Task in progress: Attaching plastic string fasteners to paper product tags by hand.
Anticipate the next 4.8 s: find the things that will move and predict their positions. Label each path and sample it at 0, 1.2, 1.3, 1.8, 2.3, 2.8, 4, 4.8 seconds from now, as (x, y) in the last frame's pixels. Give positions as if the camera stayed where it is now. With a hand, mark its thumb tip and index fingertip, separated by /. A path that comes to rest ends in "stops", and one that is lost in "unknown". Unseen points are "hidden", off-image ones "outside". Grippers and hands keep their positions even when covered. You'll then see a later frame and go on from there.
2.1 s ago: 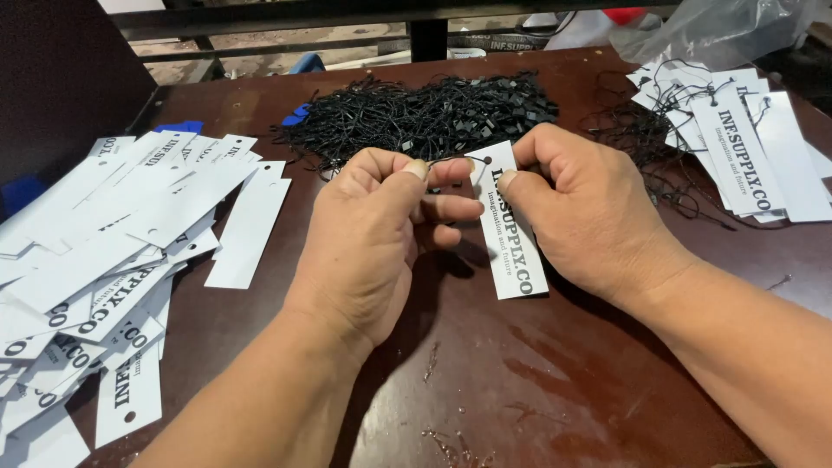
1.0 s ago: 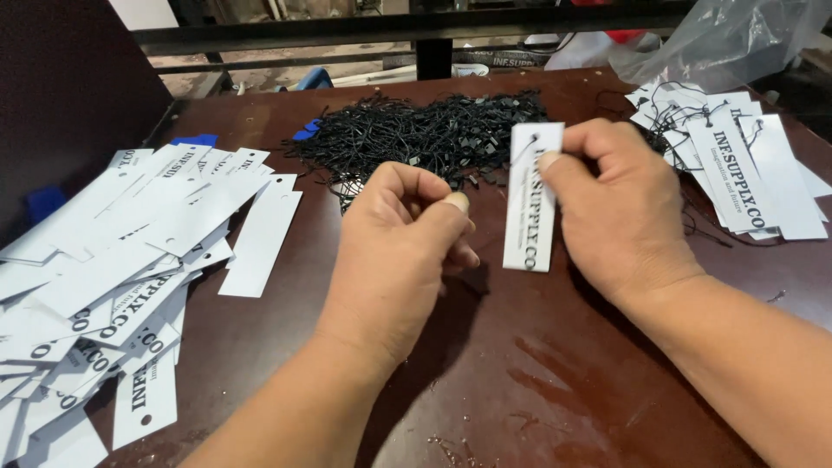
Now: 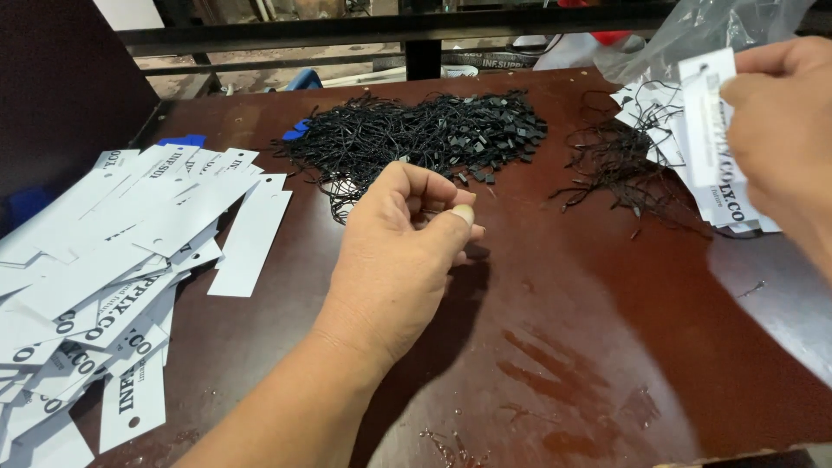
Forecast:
white printed paper tag: (710, 120) (695, 150) stops
black string fastener: hidden hidden hidden (486, 185) (496, 174) (513, 176) (516, 203) (558, 183)
left hand: (463, 208)/(457, 206) (396, 189)/(399, 184) (398, 189)/(398, 186) (398, 192)/(401, 190) (398, 192)/(401, 192) (505, 179)/(518, 169) (502, 167)/(505, 174) (486, 151)/(497, 147)
right hand: (732, 83)/(734, 61) (489, 192)/(470, 162) (489, 190)/(476, 166) (502, 187)/(505, 190) (515, 175)/(519, 181) (530, 169)/(517, 173) (523, 167)/(517, 186) (579, 142)/(567, 149)

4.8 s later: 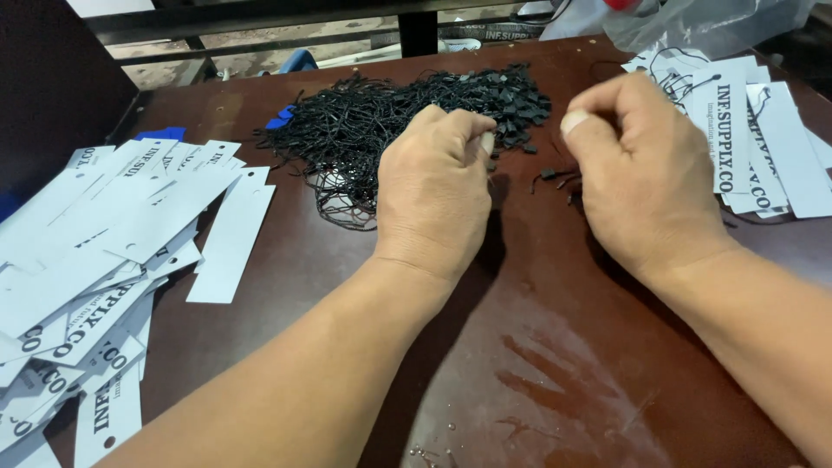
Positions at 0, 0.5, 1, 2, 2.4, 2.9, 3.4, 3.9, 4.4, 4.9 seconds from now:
white printed paper tag: hidden hidden hidden hidden hidden (207, 166) (364, 150) (423, 171) (437, 236) (426, 259)
black string fastener: (562, 169) (522, 179) (525, 178) (522, 196) (523, 201) (513, 200) (477, 213) (461, 198) (462, 204) (453, 194)
left hand: (481, 135)/(493, 131) (508, 153)/(517, 130) (457, 168)/(476, 163) (462, 150)/(456, 118) (203, 209)/(147, 198) (162, 147)/(174, 149) (363, 153)/(363, 141) (419, 183)/(422, 172) (456, 196)/(467, 179) (440, 180)/(444, 200)
right hand: (585, 122)/(572, 130) (531, 167)/(526, 175) (550, 147)/(545, 170) (520, 167)/(519, 179) (523, 165)/(523, 179) (512, 178)/(513, 193) (472, 170)/(468, 183) (464, 174)/(461, 194) (468, 183)/(463, 201) (451, 182)/(452, 210)

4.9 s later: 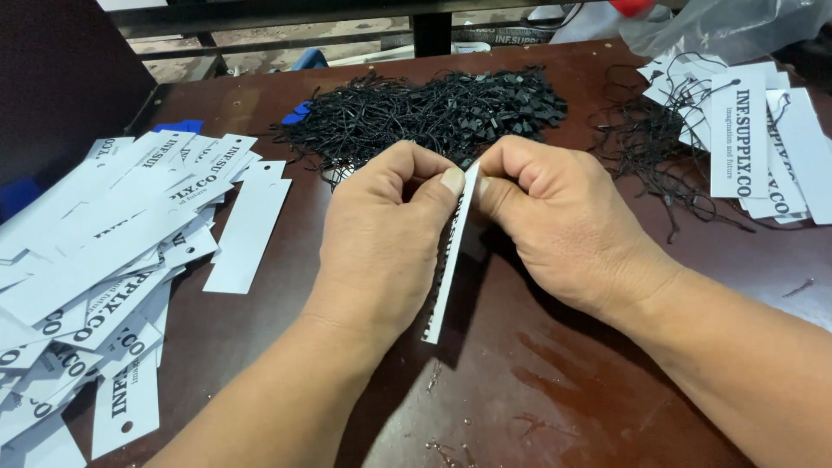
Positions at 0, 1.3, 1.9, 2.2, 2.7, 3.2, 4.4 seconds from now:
white printed paper tag: (450, 254) (646, 160) (734, 145) (755, 149) (804, 157) stops
black string fastener: (471, 192) (606, 118) (689, 110) hidden hidden hidden hidden
black string fastener: hidden hidden hidden hidden (467, 191) (467, 189) (468, 217)
left hand: (458, 177)/(462, 198) (418, 185)/(418, 214) (459, 203)/(452, 233) (420, 187)/(429, 195) (425, 188)/(425, 182) (445, 196)/(454, 170) (446, 184)/(461, 161)
right hand: (469, 180)/(469, 208) (681, 101)/(667, 98) (764, 63)/(755, 65) (805, 66)/(817, 28) (482, 192)/(474, 192) (484, 180)/(497, 192) (502, 192)/(469, 134)

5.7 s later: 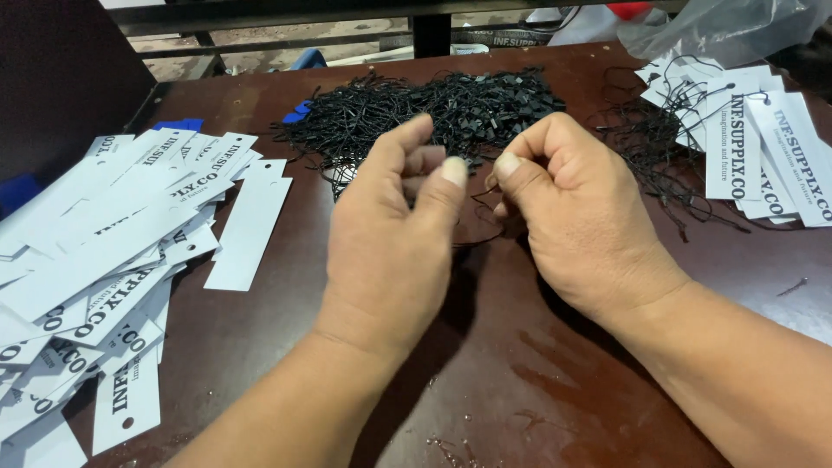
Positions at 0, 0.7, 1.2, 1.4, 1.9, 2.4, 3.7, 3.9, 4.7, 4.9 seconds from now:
white printed paper tag: hidden hidden hidden hidden hidden hidden hidden (164, 178) (441, 231) (460, 240)
blank white paper tag: (248, 234) (248, 234) (248, 234) (243, 229) (247, 238) (250, 249) (227, 231) stops
black string fastener: (486, 214) (472, 232) (471, 257) (474, 258) (475, 258) (475, 258) (477, 258) (477, 258) (484, 247) (487, 247)
left hand: (456, 170)/(435, 123) (450, 180)/(451, 211) (274, 198)/(206, 210) (262, 201)/(216, 224) (280, 200)/(257, 175) (274, 242)/(219, 248) (202, 224)/(132, 187) (197, 219)/(114, 201) (449, 211)/(468, 192) (464, 230)/(495, 192)
right hand: (502, 160)/(507, 181) (469, 193)/(472, 208) (481, 187)/(484, 205) (484, 189)/(485, 208) (483, 186)/(487, 206) (484, 185)/(488, 203) (489, 184)/(490, 202) (490, 184)/(492, 204) (484, 185)/(482, 201) (486, 184)/(484, 203)

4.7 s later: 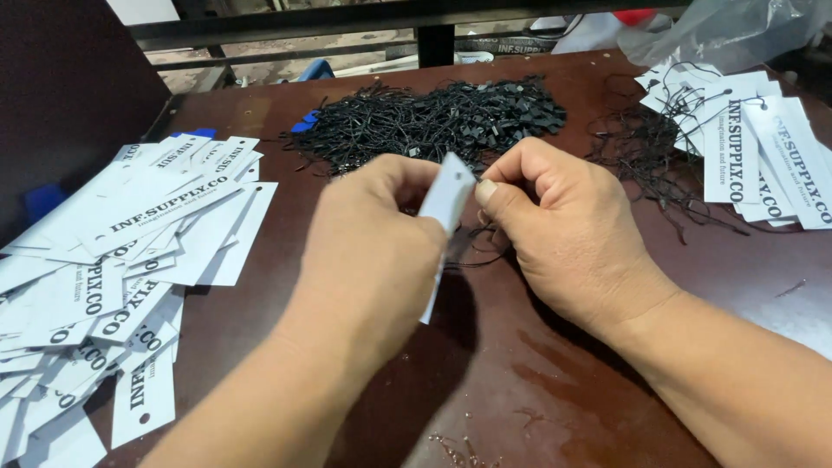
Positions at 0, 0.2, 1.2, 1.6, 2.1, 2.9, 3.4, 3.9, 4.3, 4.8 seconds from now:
white printed paper tag: (441, 234) (459, 242) (544, 219) (509, 255) (558, 186) (748, 148) stops
black string fastener: (484, 250) (487, 249) (472, 220) (465, 226) (540, 139) hidden hidden hidden hidden hidden
black string fastener: hidden hidden hidden hidden hidden hidden hidden (422, 218) (467, 186) (555, 146)
left hand: (449, 215)/(468, 197) (463, 233)/(493, 197) (469, 183)/(457, 210) (451, 183)/(446, 209) (408, 174)/(409, 203) (390, 171)/(402, 181) (364, 165)/(361, 158) (385, 174)/(391, 171) (441, 205)/(453, 136) (440, 187)/(448, 181)
right hand: (483, 190)/(481, 206) (485, 189)/(483, 207) (487, 196)/(494, 215) (469, 199)/(469, 217) (559, 136)/(548, 135) (767, 58)/(811, 20) (476, 182)/(464, 183) (427, 206)/(445, 210) (470, 150)/(472, 175) (580, 125)/(565, 136)

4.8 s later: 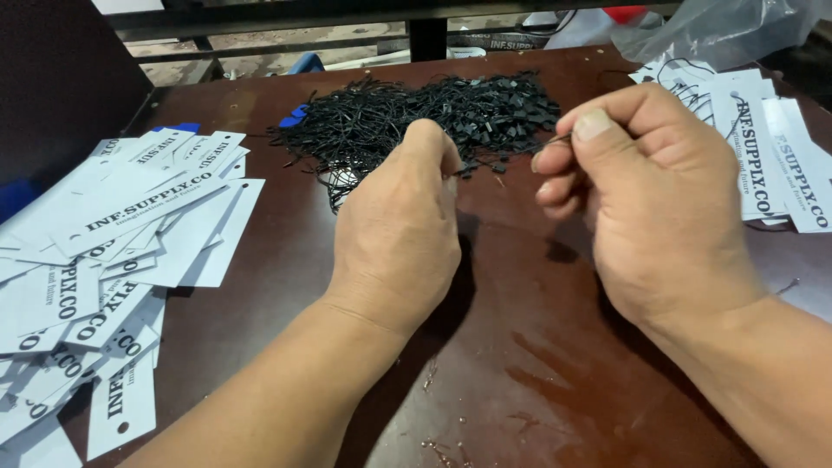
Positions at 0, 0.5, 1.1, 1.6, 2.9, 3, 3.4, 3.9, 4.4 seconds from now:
white printed paper tag: hidden hidden hidden hidden hidden hidden (169, 157) (446, 157) (462, 235)
black string fastener: (553, 143) (676, 74) hidden hidden hidden hidden hidden hidden hidden
black string fastener: hidden (418, 189) (448, 208) (453, 248) (510, 324) (511, 324) (510, 321) (520, 311) (523, 308)
left hand: (434, 185)/(442, 179) (403, 170)/(421, 159) (446, 180)/(435, 182) (463, 184)/(450, 172) (173, 192)/(104, 179) (181, 199)/(98, 188) (128, 192)/(168, 147) (412, 180)/(415, 190) (459, 214)/(489, 181)
right hand: (578, 122)/(563, 132) (718, 80)/(706, 69) (521, 148)/(510, 96) (465, 211)/(448, 168) (463, 207)/(464, 228) (465, 207)/(466, 228) (462, 208)/(465, 228) (488, 182)/(491, 203) (492, 177)/(494, 198)

